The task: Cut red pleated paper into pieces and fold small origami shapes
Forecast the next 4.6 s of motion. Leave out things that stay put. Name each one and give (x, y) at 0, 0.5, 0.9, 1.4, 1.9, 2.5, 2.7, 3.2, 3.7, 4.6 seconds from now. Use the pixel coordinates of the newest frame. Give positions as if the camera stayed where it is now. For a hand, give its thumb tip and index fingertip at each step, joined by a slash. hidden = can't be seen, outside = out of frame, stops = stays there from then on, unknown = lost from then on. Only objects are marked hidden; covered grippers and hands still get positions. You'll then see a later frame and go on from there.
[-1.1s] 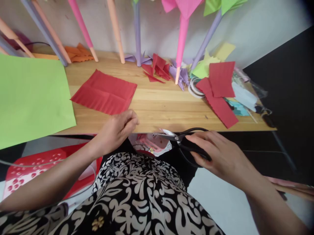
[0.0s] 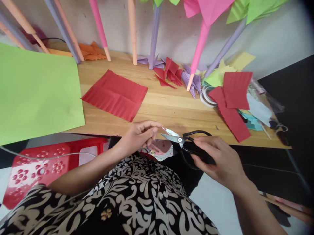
black-handled scissors: (186, 143) (190, 141) (206, 116) stops
large red pleated paper sheet: (116, 95) (116, 95) (116, 95) (116, 95) (116, 95) (116, 95) (116, 95) (116, 95) (133, 103) (135, 111)
left hand: (159, 130)/(163, 128) (160, 130)/(156, 134) (157, 155)/(153, 159) (147, 143)/(145, 147) (146, 146)/(144, 148) (140, 134)/(151, 140) (140, 138)/(148, 144) (146, 159)/(152, 152) (149, 128)/(147, 123) (134, 128)/(138, 123)
right hand: (193, 151)/(191, 142) (197, 148)/(195, 136) (208, 122)/(212, 112) (193, 142)/(186, 135) (187, 143)/(180, 138) (143, 152)/(144, 143) (161, 141)/(159, 146) (157, 152)/(160, 158) (168, 144)/(164, 147) (147, 140)/(147, 133)

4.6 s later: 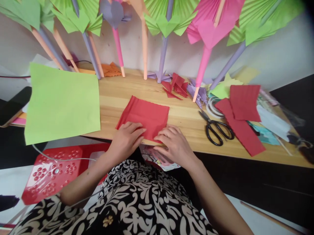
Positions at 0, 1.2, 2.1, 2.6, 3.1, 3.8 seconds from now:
large red pleated paper sheet: (144, 119) (152, 128) stops
left hand: (142, 135)/(146, 130) (139, 124)/(139, 113) (138, 124)/(140, 114) (138, 124)/(139, 114) (138, 124)/(141, 115) (137, 122)/(138, 117)
right hand: (153, 147)/(153, 140) (178, 146)/(175, 135) (180, 138)/(173, 129) (178, 168)/(172, 165) (181, 149)/(172, 142) (178, 139)/(171, 136)

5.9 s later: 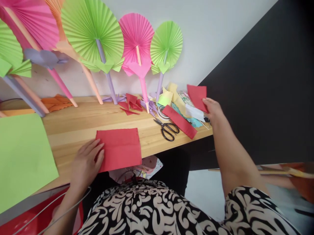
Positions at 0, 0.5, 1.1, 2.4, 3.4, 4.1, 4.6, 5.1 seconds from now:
small red pleated paper piece: (198, 97) (182, 107) stops
left hand: (103, 151)/(104, 144) (103, 150)/(104, 145) (103, 151)/(105, 145) (121, 167)/(126, 151) (97, 169)/(109, 157) (99, 171)/(108, 159) stops
right hand: (201, 100)/(202, 99) (188, 103)/(187, 102) (196, 127)/(196, 125) (141, 165)/(132, 149) (140, 160)/(132, 157) (143, 158)/(137, 158) (143, 158)/(137, 158) (175, 130)/(170, 124)

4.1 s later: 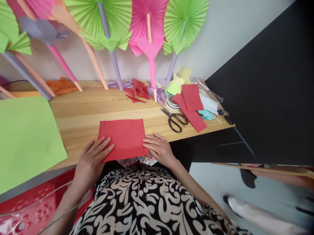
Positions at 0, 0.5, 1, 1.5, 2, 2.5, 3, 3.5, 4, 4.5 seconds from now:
small red pleated paper piece: (192, 97) (192, 97) (192, 97) (191, 96) (192, 93) (213, 87) (197, 97) stops
right hand: (148, 147)/(142, 146) (148, 147)/(143, 147) (185, 121)/(179, 114) (195, 110)/(191, 101) (204, 102)/(200, 100) (223, 94)/(224, 98) (203, 105)/(201, 100) (147, 152)/(138, 144) (145, 149)/(137, 149) (146, 147)/(139, 148)

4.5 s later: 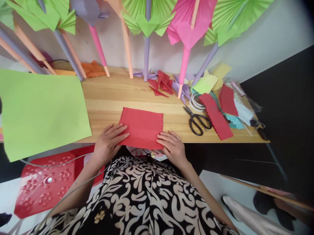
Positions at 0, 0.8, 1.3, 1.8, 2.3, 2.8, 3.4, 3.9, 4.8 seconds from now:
black-handled scissors: (196, 120) (196, 120) (196, 120) (196, 120) (196, 120) (196, 120) (200, 146) (190, 164) (173, 174)
large red pleated paper sheet: (141, 128) (142, 129) (142, 129) (142, 129) (142, 129) (142, 129) (141, 129) (136, 107) (140, 132)
left hand: (122, 139)/(129, 135) (123, 140)/(130, 135) (122, 139)/(130, 135) (123, 141)/(131, 135) (124, 142)/(130, 137) (124, 143)/(130, 136) (131, 147)/(137, 137) (125, 124)/(127, 122) (144, 152)/(142, 159)
right hand: (163, 143)/(155, 142) (164, 144)/(157, 143) (164, 144)/(156, 138) (164, 144)/(155, 138) (170, 142)/(164, 138) (198, 127)/(196, 119) (201, 151)/(194, 138) (195, 163)/(180, 149) (169, 172)/(165, 160)

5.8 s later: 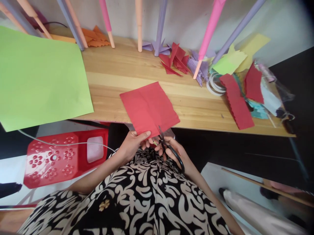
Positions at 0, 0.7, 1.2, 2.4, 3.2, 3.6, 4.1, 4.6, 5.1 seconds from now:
black-handled scissors: (168, 149) (169, 146) hidden (172, 122) (191, 145) (184, 144) (184, 143) stops
large red pleated paper sheet: (150, 110) (149, 109) (143, 107) (144, 117) (142, 112) stops
left hand: (153, 132)/(151, 140) (152, 131)/(150, 139) (143, 126)/(142, 136) (110, 107)/(107, 113) (150, 133)/(160, 124) (150, 133)/(160, 125) stops

